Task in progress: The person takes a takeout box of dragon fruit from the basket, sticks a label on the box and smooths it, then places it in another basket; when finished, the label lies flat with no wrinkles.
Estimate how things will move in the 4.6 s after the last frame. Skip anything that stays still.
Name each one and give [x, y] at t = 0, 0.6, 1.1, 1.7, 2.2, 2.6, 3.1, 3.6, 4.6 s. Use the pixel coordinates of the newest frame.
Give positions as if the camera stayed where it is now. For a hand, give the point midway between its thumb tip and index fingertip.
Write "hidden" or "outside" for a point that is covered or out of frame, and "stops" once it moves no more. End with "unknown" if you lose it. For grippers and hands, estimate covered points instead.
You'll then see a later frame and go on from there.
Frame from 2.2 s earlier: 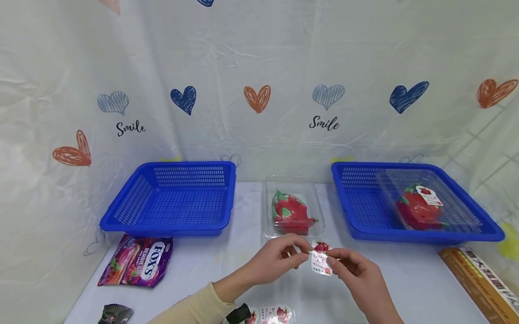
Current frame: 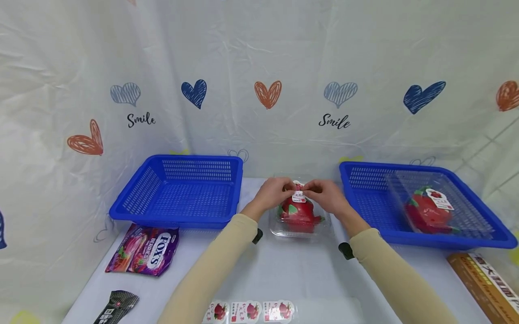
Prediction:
right hand: [311, 192] [311, 192] [312, 191] [311, 192] [311, 193] [310, 193] [310, 193] [311, 194] [303, 184]

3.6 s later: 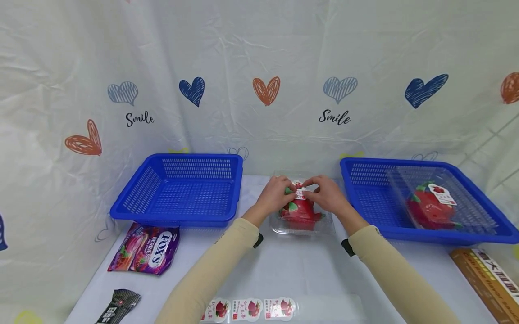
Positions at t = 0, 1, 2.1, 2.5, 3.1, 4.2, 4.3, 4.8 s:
right hand: [311, 191] [303, 182] [302, 182] [304, 182] [308, 196] [308, 191] stops

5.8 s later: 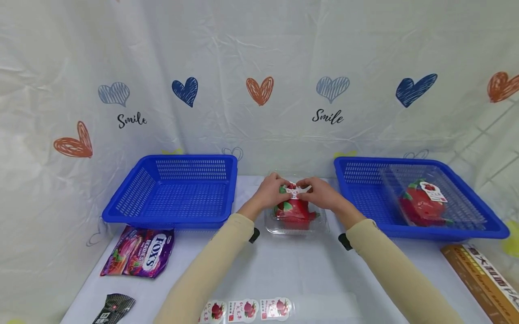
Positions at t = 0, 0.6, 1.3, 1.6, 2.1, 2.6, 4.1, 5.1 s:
clear takeout box of dragon fruit: [294, 207] [294, 207] [294, 207] [294, 207] [294, 207] [294, 207] [297, 213] [302, 214]
left hand: [299, 191] [297, 191] [296, 194] [295, 190] [269, 172] [259, 176] [287, 201] [291, 205]
right hand: [304, 192] [304, 191] [305, 194] [305, 193] [326, 175] [334, 175] [336, 200] [409, 227]

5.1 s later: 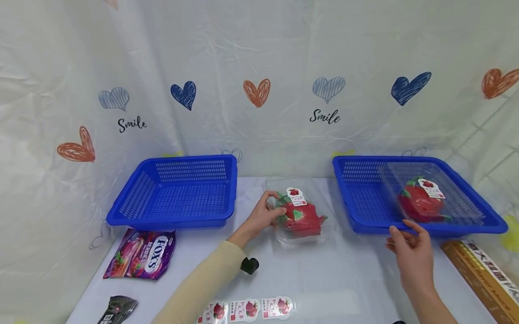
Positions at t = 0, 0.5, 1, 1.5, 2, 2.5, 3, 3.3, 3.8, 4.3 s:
white dragon fruit sticker label: [297, 196] [302, 184] [337, 152] [367, 149] [370, 158] [385, 169] [379, 171] [379, 171] [377, 174] [377, 177]
clear takeout box of dragon fruit: [301, 213] [309, 201] [349, 170] [378, 169] [380, 176] [391, 187] [386, 188] stops
left hand: [290, 204] [294, 192] [327, 164] [359, 160] [363, 166] [375, 173] [370, 175] [370, 174] [386, 184] [389, 191]
right hand: [407, 224] [412, 224] [413, 223] [414, 222] stops

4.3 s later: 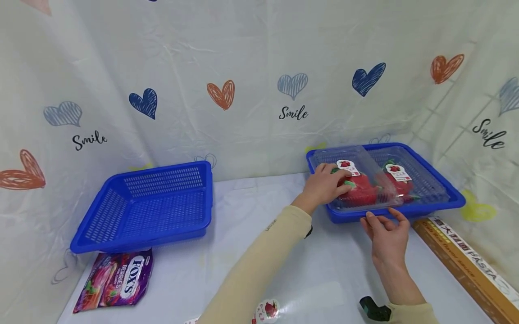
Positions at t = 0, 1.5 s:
left hand: [359, 181] [348, 177]

